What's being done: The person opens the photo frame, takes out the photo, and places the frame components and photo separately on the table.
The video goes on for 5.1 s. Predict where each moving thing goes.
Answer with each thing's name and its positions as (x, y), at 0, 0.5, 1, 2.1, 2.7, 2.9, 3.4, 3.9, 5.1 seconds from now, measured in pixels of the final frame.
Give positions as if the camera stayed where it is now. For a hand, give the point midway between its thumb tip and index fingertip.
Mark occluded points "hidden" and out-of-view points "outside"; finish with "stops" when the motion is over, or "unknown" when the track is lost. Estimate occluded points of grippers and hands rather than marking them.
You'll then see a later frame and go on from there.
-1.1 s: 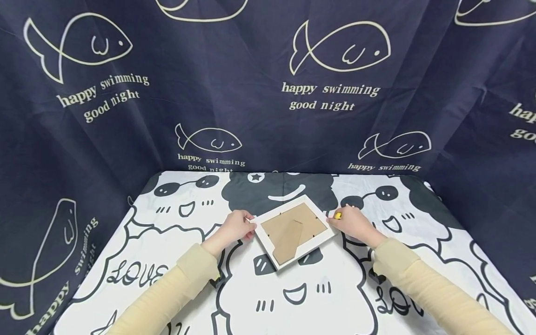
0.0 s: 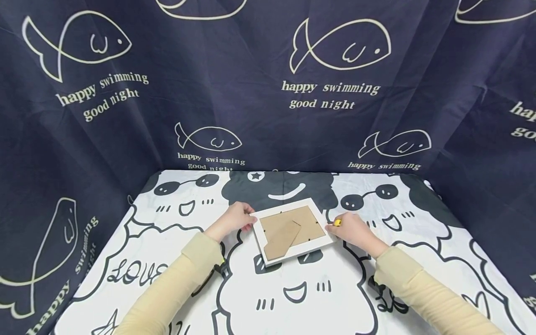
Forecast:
black and yellow screwdriver: (338, 222) (336, 225) (336, 228) (338, 218) (335, 202) (331, 200) (326, 199) (325, 199) (333, 202)
left hand: (260, 219) (262, 214) (263, 211) (257, 210) (256, 236) (259, 239) (262, 241) (262, 242) (263, 235)
right hand: (339, 231) (336, 236) (336, 240) (337, 231) (333, 210) (329, 208) (325, 207) (324, 206) (335, 213)

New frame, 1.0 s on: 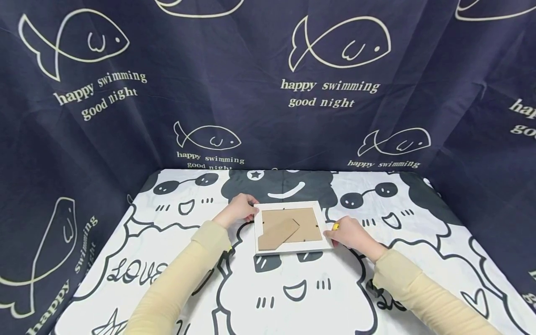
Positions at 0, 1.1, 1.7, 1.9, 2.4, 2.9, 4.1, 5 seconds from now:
black and yellow screwdriver: (336, 226) (337, 216) (334, 200) (331, 198) (326, 197) (325, 198) (332, 201) (339, 210)
left hand: (263, 210) (257, 209) (256, 235) (259, 238) (262, 240) (262, 241) (263, 234) (261, 233)
right hand: (335, 239) (336, 229) (333, 209) (329, 207) (325, 205) (323, 204) (334, 211) (340, 222)

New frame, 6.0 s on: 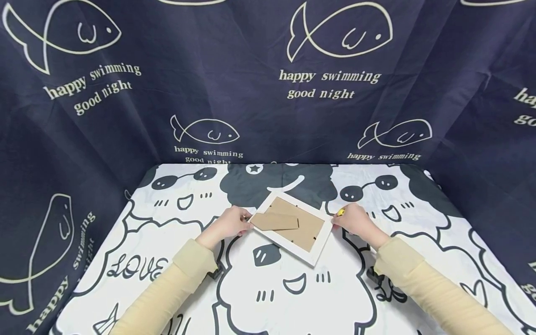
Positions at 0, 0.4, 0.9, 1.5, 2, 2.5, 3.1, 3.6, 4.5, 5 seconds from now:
black and yellow screwdriver: (341, 212) (342, 213) (341, 216) (346, 213) (373, 202) (367, 187) (356, 188) (344, 199) (324, 204) (322, 206)
right hand: (341, 223) (342, 225) (341, 227) (341, 218) (354, 175) (394, 153) (402, 171) (386, 194) (362, 198) (360, 202)

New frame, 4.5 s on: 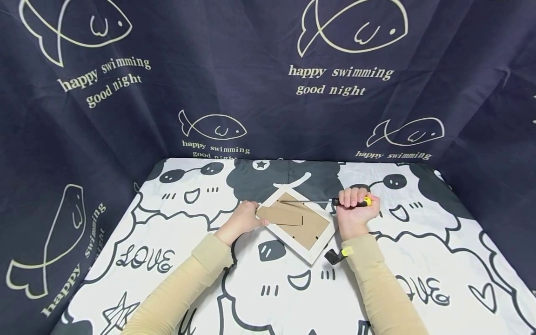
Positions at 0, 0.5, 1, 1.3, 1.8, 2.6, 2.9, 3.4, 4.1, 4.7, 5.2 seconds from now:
black and yellow screwdriver: (331, 202) (329, 204) (326, 194) (317, 184) (304, 170) (290, 163) (287, 163) (300, 166) (319, 187) (301, 163) (294, 161)
right hand: (370, 197) (367, 201) (361, 186) (348, 168) (325, 146) (303, 130) (299, 128) (320, 141) (349, 172) (321, 135) (310, 125)

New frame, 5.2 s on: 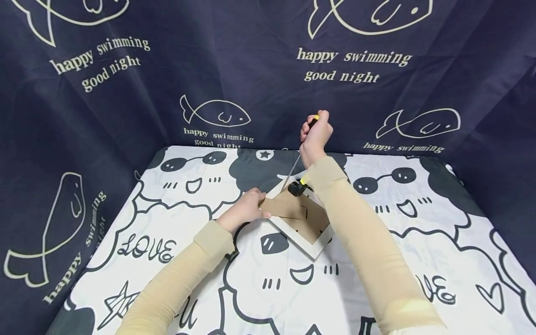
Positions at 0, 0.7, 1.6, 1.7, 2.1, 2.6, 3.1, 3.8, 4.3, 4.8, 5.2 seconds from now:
black and yellow screwdriver: (301, 153) (314, 156) (346, 181) (355, 183) (386, 189) (375, 194) (359, 203) (352, 209) stops
right hand: (319, 115) (337, 128) (380, 168) (385, 171) (378, 184) (368, 196) (358, 210) (350, 215) stops

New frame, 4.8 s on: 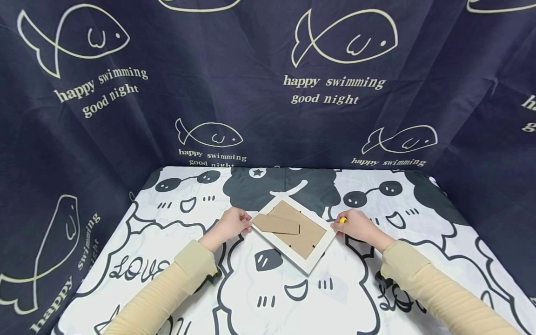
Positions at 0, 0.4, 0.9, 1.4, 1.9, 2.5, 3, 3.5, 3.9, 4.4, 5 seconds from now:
black and yellow screwdriver: (343, 221) (343, 220) (344, 221) (343, 224) (341, 229) (338, 234) (335, 235) (335, 234) (337, 230) (332, 218) (325, 216)
left hand: (257, 224) (255, 222) (255, 220) (256, 216) (256, 213) (259, 209) (261, 203) (262, 202) (260, 208) (262, 224) (274, 242)
right hand: (340, 229) (340, 229) (341, 230) (340, 235) (338, 242) (336, 249) (334, 250) (333, 250) (333, 246) (327, 230) (322, 228)

